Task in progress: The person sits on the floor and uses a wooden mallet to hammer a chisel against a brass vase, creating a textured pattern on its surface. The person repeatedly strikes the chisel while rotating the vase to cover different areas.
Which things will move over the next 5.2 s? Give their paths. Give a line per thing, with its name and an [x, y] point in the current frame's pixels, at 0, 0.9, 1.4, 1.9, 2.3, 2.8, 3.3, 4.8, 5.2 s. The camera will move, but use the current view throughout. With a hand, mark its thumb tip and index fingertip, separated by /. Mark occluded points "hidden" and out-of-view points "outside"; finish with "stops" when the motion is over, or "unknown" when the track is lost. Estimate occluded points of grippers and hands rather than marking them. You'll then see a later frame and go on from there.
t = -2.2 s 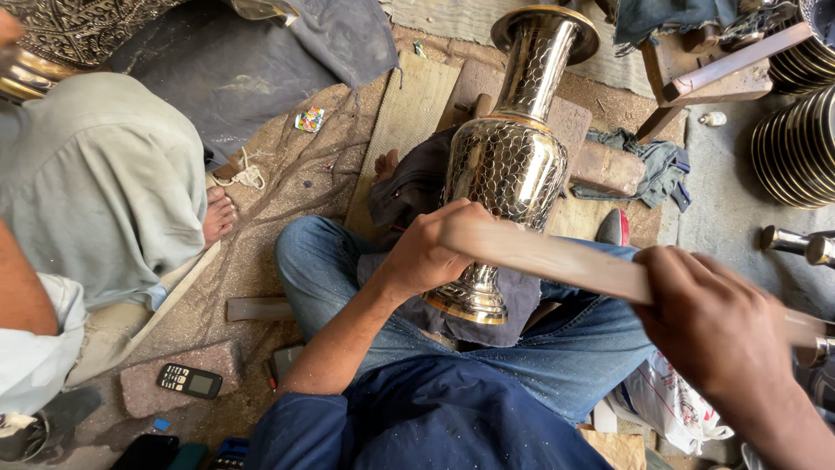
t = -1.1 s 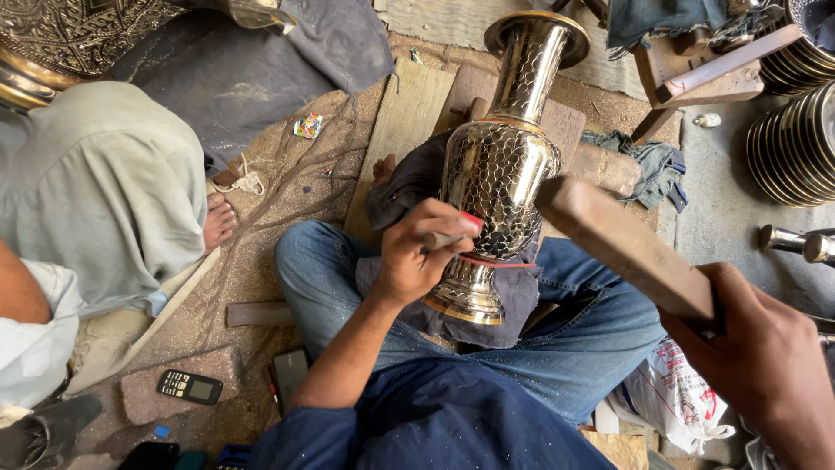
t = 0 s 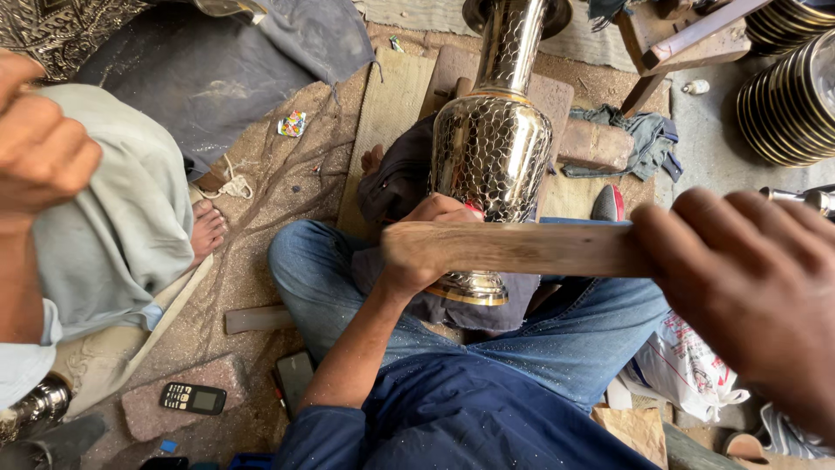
wooden mallet stick: [574, 249] [595, 263] [667, 259] [656, 268] [653, 275] [653, 257] [601, 244] [618, 309] [632, 316]
small metal chisel: hidden hidden [485, 230] [494, 232] [500, 235] [484, 222] [464, 242] [472, 252] [473, 257]
left hand: [476, 244]/[477, 219] [478, 236]/[481, 220] [482, 234]/[498, 214] [487, 232]/[509, 217] [483, 227]/[514, 217] [475, 224]/[487, 222] [475, 246]/[473, 232] [467, 233]/[482, 234] [470, 243]/[483, 241]
right hand: [635, 239]/[641, 220] [656, 283]/[671, 261] [694, 264]/[696, 255] [690, 284]/[713, 270] [706, 289]/[724, 288] [693, 277]/[714, 271] [655, 284]/[675, 253] [674, 305]/[669, 259] [673, 302]/[687, 254]

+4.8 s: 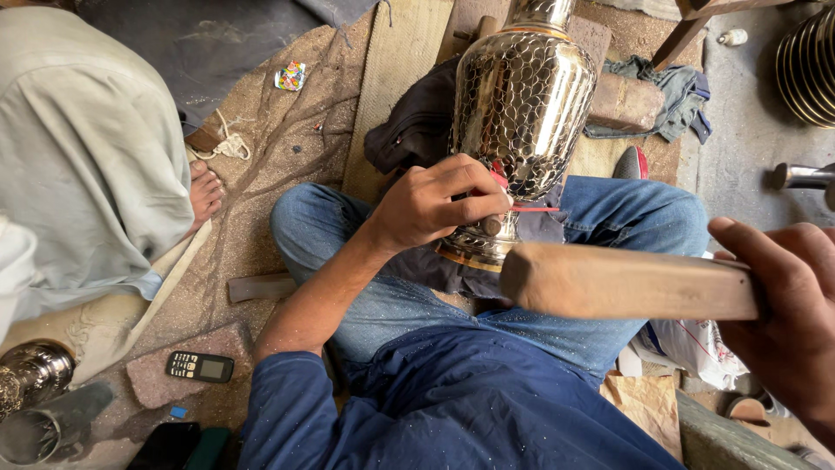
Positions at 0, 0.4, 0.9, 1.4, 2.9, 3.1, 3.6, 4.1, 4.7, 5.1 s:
wooden mallet stick: [652, 285] [669, 292] [686, 302] [744, 250] [721, 165] [686, 185] [795, 83] [602, 59] [587, 84] outside
small metal chisel: [492, 222] [493, 228] [495, 236] [417, 197] [448, 75] [489, 91] [508, 82] [501, 89] [502, 99] [502, 100]
left hand: [486, 201]/[505, 201] [489, 212]/[506, 209] [492, 219]/[513, 218] [457, 194]/[457, 189] [468, 94]/[463, 52] [506, 120]/[506, 75] [523, 117]/[524, 73] [516, 120]/[518, 85] [511, 131]/[515, 101] [518, 124]/[522, 89]
right hand: [717, 280]/[717, 229] [717, 277]/[741, 223] [708, 281]/[742, 236] [726, 254]/[749, 223] [606, 210]/[619, 191] [569, 230]/[576, 209] [689, 165]/[702, 113] [679, 107]/[675, 34] [684, 124]/[683, 83] [745, 24]/outside

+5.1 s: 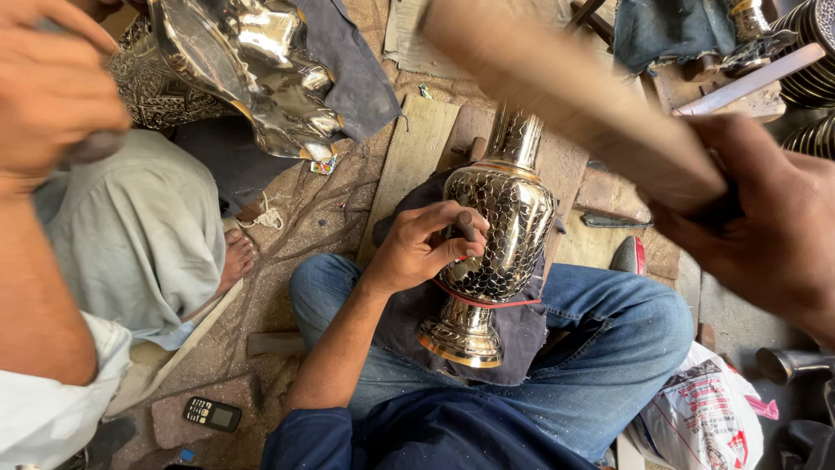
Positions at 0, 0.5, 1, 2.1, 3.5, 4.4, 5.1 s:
wooden mallet stick: [594, 107] [579, 206] [556, 205] [580, 227] [628, 237] [572, 262] [606, 223]
small metal chisel: [467, 228] [471, 225] [471, 221] [482, 232] [489, 252] hidden [487, 252]
left hand: [479, 248]/[484, 221] [481, 244]/[489, 217] [477, 247]/[485, 219] [490, 253]/[500, 221] [492, 268]/[502, 241] [487, 268]/[488, 244] [491, 273]/[498, 245]
right hand: [646, 197]/[689, 133] [617, 230]/[606, 187] [643, 271]/[649, 238] [656, 270]/[671, 228] [684, 298]/[705, 246] [614, 294]/[620, 250] [629, 305]/[655, 253]

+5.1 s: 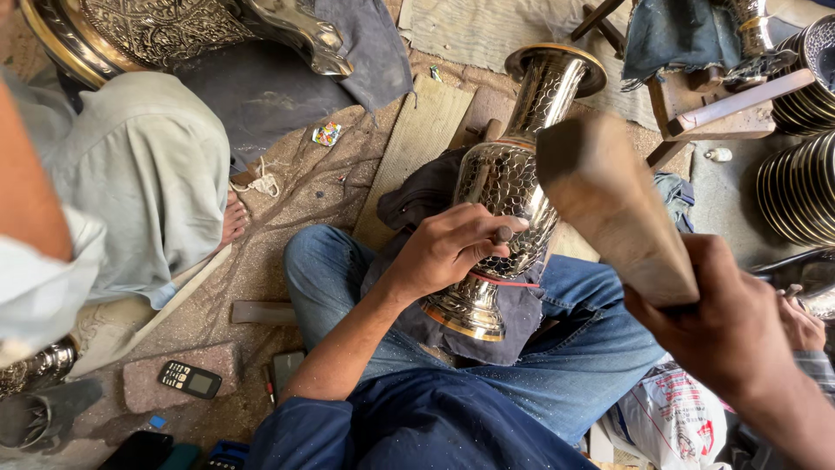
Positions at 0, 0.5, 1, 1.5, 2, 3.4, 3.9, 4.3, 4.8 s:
wooden mallet stick: [620, 215] [620, 240] [628, 294] [627, 292] [660, 224] [641, 186] [643, 183] [776, 212] [606, 165]
small metal chisel: [501, 235] [506, 239] [511, 234] [517, 229] [523, 224] [526, 226] [515, 214] [523, 218] [527, 218]
left hand: [503, 256]/[514, 228] [505, 257]/[517, 230] [505, 257]/[505, 237] [509, 265]/[514, 249] [522, 248]/[539, 216] [519, 248]/[536, 218] [517, 238]/[526, 213] [526, 243]/[535, 209] [524, 242]/[536, 207]
right hand: [635, 295]/[664, 247] [664, 314]/[685, 281] [703, 344]/[712, 301] [692, 347]/[706, 315] [693, 295]/[729, 256] [648, 275]/[683, 251] [660, 271]/[693, 245] [681, 238]/[696, 218] [630, 267]/[661, 236]

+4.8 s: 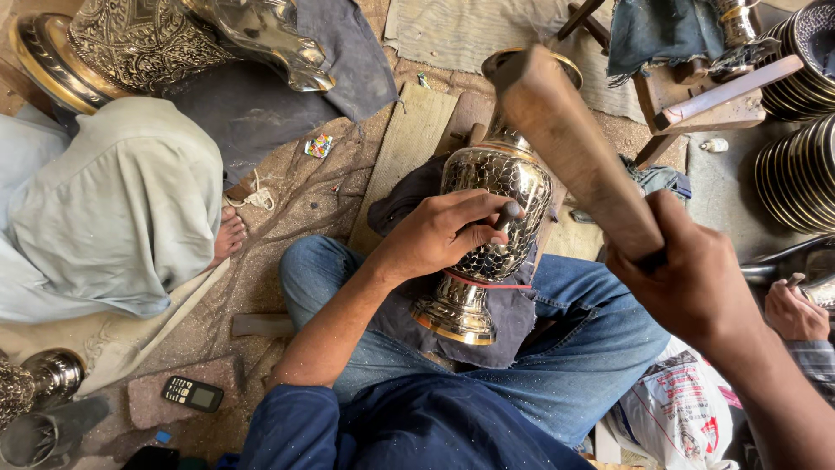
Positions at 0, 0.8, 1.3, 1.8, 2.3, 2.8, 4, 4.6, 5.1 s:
wooden mallet stick: [584, 159] [584, 223] [729, 213] [581, 223] [674, 174] [743, 184] [639, 263] [674, 319] [571, 305]
small metal chisel: [506, 215] [500, 231] [514, 220] [500, 227] [512, 219] [516, 221] [517, 230] [454, 268] [448, 296]
left hand: [504, 239]/[515, 205] [507, 243]/[514, 214] [503, 243]/[518, 207] [503, 244]/[509, 213] [500, 245]/[513, 208] [501, 244]/[519, 208] [501, 251]/[526, 217] [468, 279]/[471, 257] [464, 290]/[466, 281]
right hand: [614, 261]/[643, 228] [626, 238]/[645, 227] [637, 232]/[668, 216] [631, 257]/[648, 242] [656, 270]/[688, 250] [645, 280]/[689, 256] [639, 320]/[672, 294] [572, 338]/[588, 324] [611, 345]/[628, 303]

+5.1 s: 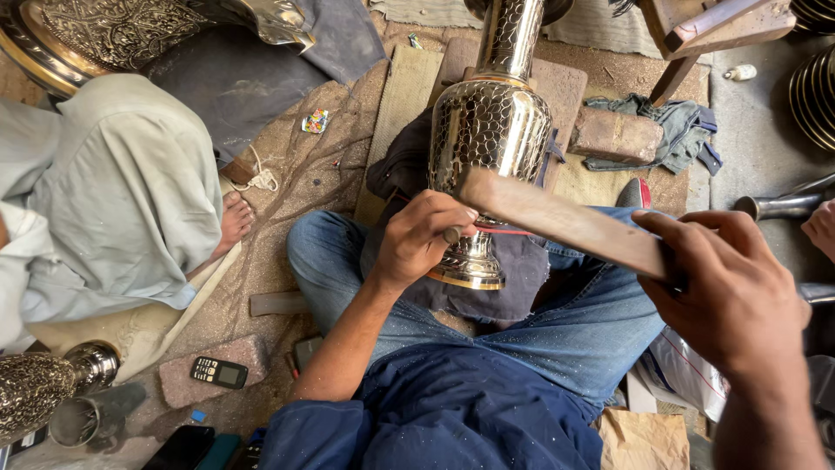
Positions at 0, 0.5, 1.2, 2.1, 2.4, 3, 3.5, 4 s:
wooden mallet stick: [587, 232] [605, 275] [584, 249] [536, 260] [564, 262] [585, 266] [576, 275] [596, 252]
small metal chisel: [451, 235] [443, 232] [432, 229] hidden hidden [484, 233] [483, 231] hidden
left hand: [469, 229]/[468, 215] [467, 237]/[471, 221] [465, 231]/[460, 220] [496, 233]/[496, 213] [488, 238]/[494, 220] [496, 244]/[499, 224] [493, 230]/[504, 207] [490, 236]/[498, 217]
right hand: [637, 270]/[651, 218] [630, 283]/[612, 239] [655, 290]/[658, 235] [609, 266]/[618, 245] [619, 275]/[634, 239] [627, 252]/[631, 242] [632, 262]/[634, 246] [642, 238]/[641, 223]

